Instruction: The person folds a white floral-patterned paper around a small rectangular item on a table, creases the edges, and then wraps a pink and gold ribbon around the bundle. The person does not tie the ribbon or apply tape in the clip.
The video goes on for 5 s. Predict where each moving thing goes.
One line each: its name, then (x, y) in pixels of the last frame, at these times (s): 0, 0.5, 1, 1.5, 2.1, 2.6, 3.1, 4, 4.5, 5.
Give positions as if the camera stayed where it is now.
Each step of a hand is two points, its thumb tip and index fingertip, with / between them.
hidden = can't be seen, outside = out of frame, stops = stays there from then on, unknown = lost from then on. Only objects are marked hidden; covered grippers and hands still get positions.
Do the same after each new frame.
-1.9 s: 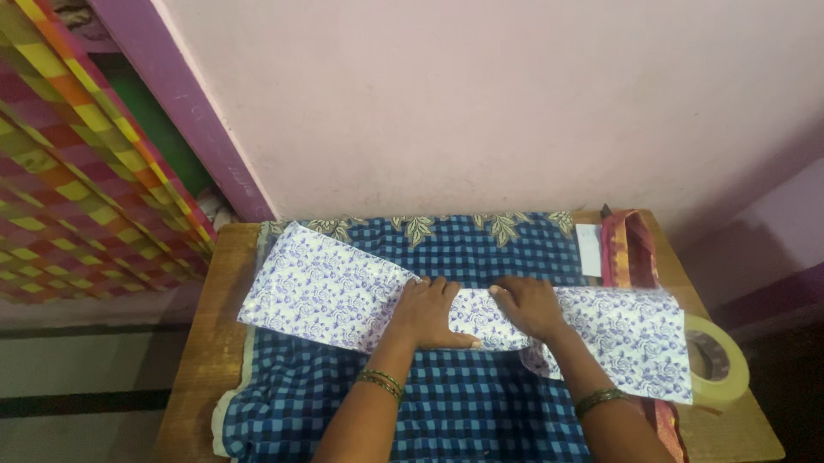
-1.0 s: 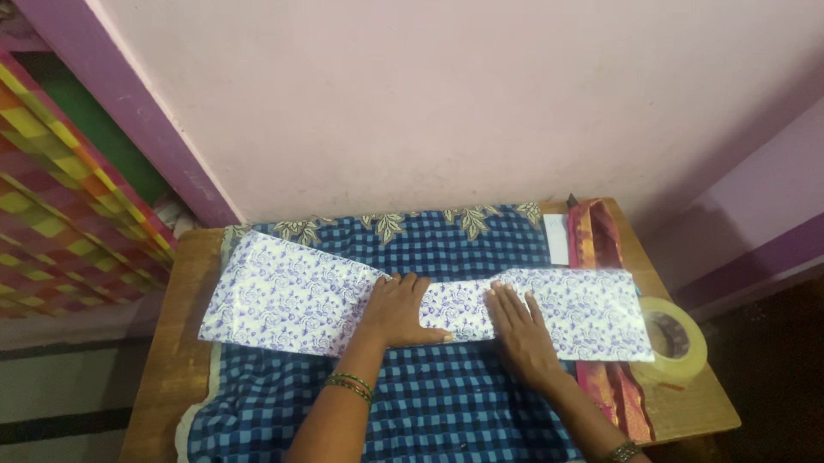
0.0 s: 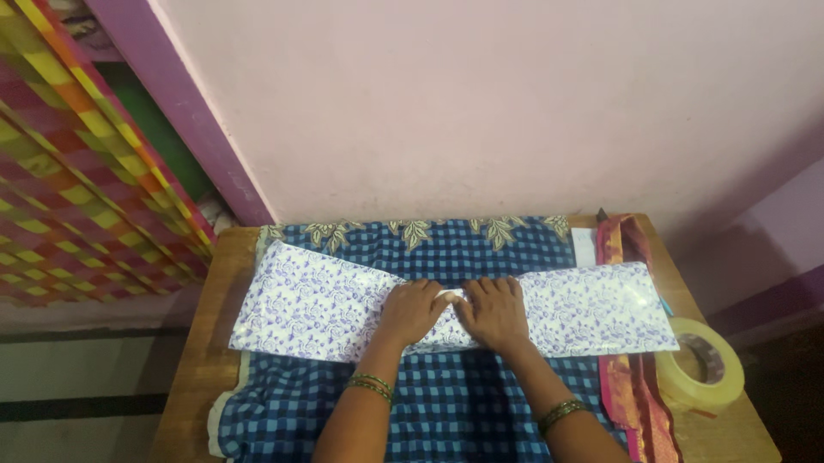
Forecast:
left hand: (452, 294)/(438, 294) (417, 279)/(412, 284) (410, 276)/(406, 276) (357, 286)/(346, 283) (405, 362)/(401, 269) (332, 374)/(308, 289) (427, 369)/(418, 281) (420, 361)/(402, 279) (347, 359)/(310, 293) (379, 348)/(381, 354)
right hand: (457, 298)/(468, 288) (459, 297)/(471, 292) (460, 297)/(471, 290) (458, 299)/(470, 291) (462, 295)/(473, 288) (463, 296)/(474, 287) (464, 296)/(476, 289) (405, 309)/(408, 271) (393, 344)/(408, 284) (393, 339)/(404, 280)

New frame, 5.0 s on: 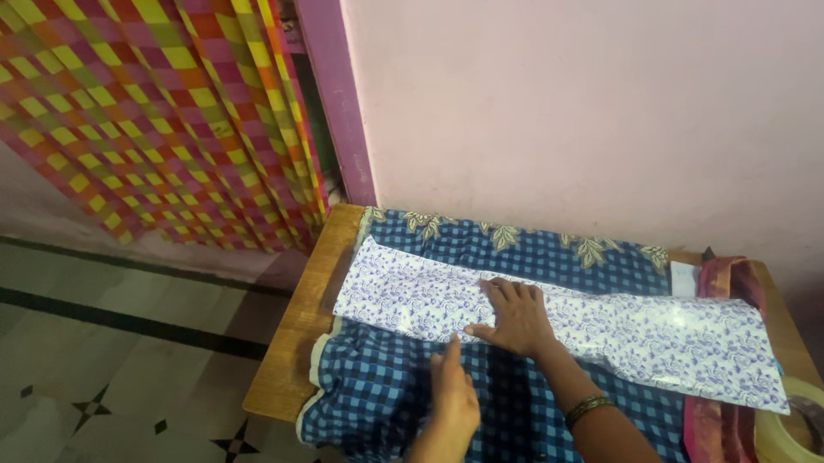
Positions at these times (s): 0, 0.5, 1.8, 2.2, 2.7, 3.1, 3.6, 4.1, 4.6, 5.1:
white and purple floral wrapping paper: (534, 322) (535, 321) (527, 320) (535, 321) (527, 323) (523, 322) (516, 318) stops
left hand: (450, 336)/(448, 344) (446, 319)/(445, 315) (525, 297)/(516, 298) (528, 298)/(512, 295) (568, 292)/(552, 282) (587, 298)/(569, 306) (597, 307)/(567, 309) (601, 313)/(567, 312) (596, 303)/(569, 309) (598, 306)/(570, 308)
right hand: (467, 329)/(485, 279) (468, 328)/(481, 295) (538, 281)/(539, 263) (565, 297)/(572, 307) (563, 310)/(572, 306) (581, 303)/(583, 303) (649, 296)/(658, 288) (649, 390)/(647, 384) (639, 365)/(642, 353) (634, 353)/(635, 339)

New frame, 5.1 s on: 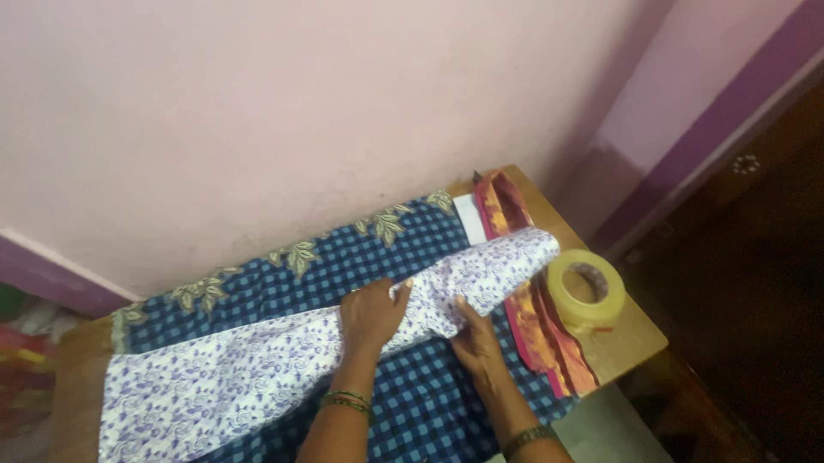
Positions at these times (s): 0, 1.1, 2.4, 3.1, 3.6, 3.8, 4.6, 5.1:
right hand: (458, 302)/(456, 285) (506, 296)/(498, 281) (427, 277)/(403, 267) (429, 273)/(418, 256) (441, 273)/(447, 268) (440, 272)/(449, 265) (443, 259)/(443, 241) (499, 326)/(528, 317)

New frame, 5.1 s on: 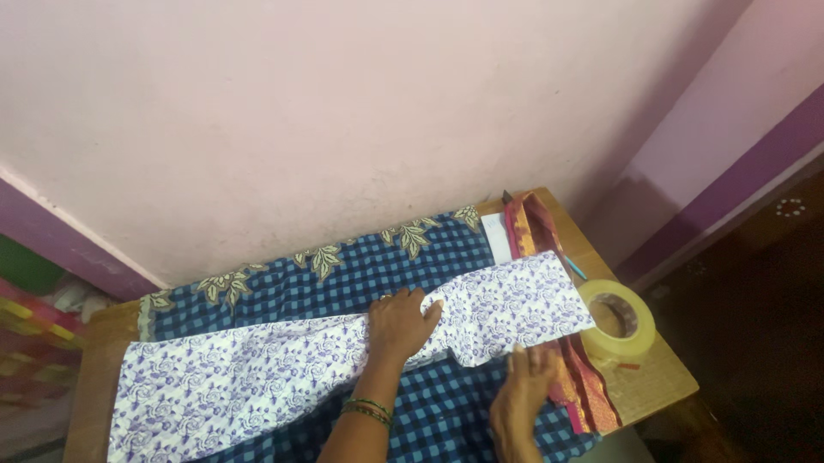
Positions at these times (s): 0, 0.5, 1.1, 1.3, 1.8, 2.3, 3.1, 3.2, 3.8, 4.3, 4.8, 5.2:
white and purple floral wrapping paper: (366, 345) (367, 345) (367, 342) (365, 343) (354, 348) (330, 355) (323, 360) (334, 356) (373, 342) stops
left hand: (438, 302)/(419, 306) (437, 302)/(419, 305) (436, 299)/(418, 306) (435, 300)/(417, 307) (432, 301)/(418, 303) (418, 306)/(418, 284) (394, 326)/(390, 310) (399, 328)/(400, 303) (434, 307)/(434, 283) (433, 309)/(435, 283) (433, 307)/(443, 286) (433, 308)/(442, 295)
right hand: (518, 348)/(549, 342) (522, 316)/(526, 303) (515, 308)/(504, 293) (515, 307)/(504, 293) (476, 310)/(469, 299) (434, 332)/(419, 306) (443, 324)/(460, 300) (481, 318)/(475, 308) (563, 330)/(522, 297) (517, 300)/(492, 288) (508, 290)/(479, 279) (500, 283)/(472, 275)

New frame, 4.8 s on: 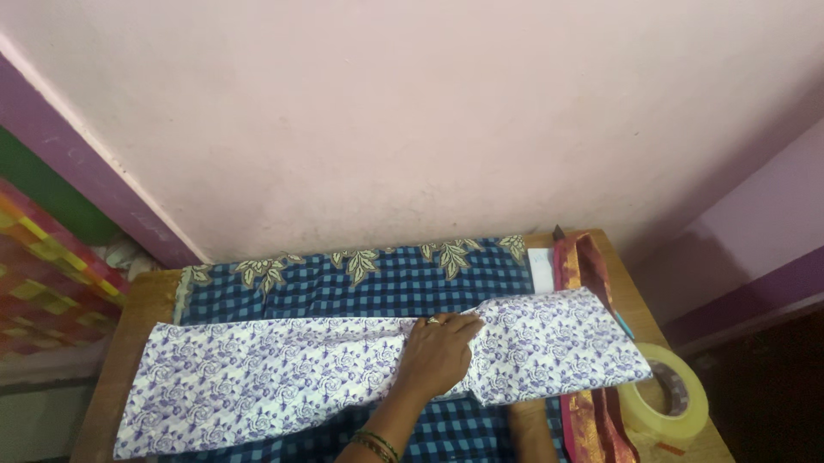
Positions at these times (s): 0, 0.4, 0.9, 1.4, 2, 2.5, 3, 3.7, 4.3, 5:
white and purple floral wrapping paper: (393, 358) (391, 358) (392, 358) (392, 361) (393, 360) (388, 358) (388, 363) (383, 363) (360, 366) (310, 373)
left hand: (464, 345)/(477, 324) (463, 346)/(475, 333) (467, 347)/(465, 323) (472, 329)/(474, 313) (461, 333)/(471, 315) (472, 330)/(460, 323) (464, 325)/(457, 330) (478, 335)/(462, 324) (460, 331)/(457, 326) (363, 282)/(384, 270)
right hand: (545, 338)/(514, 320) (537, 329)/(508, 314) (535, 317)/(505, 304) (533, 321)/(506, 309) (523, 303)/(496, 291) (534, 322)/(509, 309) (522, 326)/(500, 314) (517, 319)/(495, 308) (503, 325)/(486, 316) (432, 335)/(449, 310)

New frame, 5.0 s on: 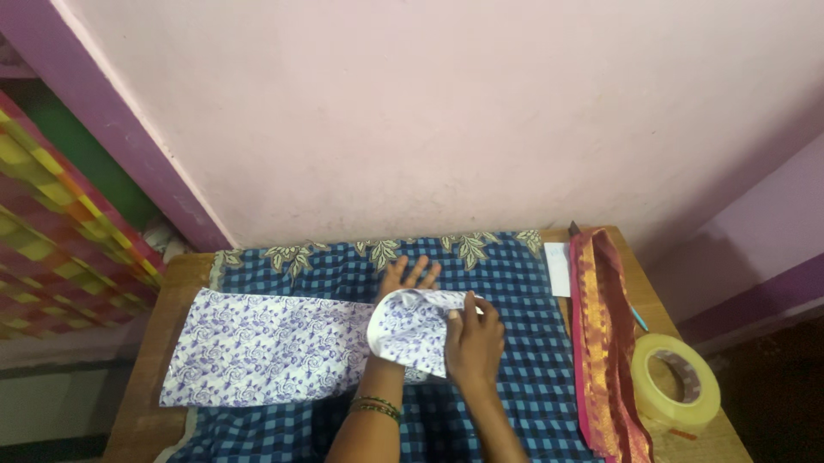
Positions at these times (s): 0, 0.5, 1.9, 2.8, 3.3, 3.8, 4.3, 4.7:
left hand: (388, 265)/(407, 256) (396, 266)/(388, 273) (396, 305)/(400, 306) (408, 331)/(393, 321) (407, 330)/(390, 322) (401, 329)/(390, 320) (390, 329)/(385, 312) (384, 312)/(374, 295)
right hand: (453, 315)/(469, 294) (426, 324)/(454, 295) (425, 333)/(419, 315) (422, 332)/(456, 300) (435, 319)/(454, 315) (408, 318)/(412, 294) (396, 318)/(394, 300) (386, 306)/(382, 292)

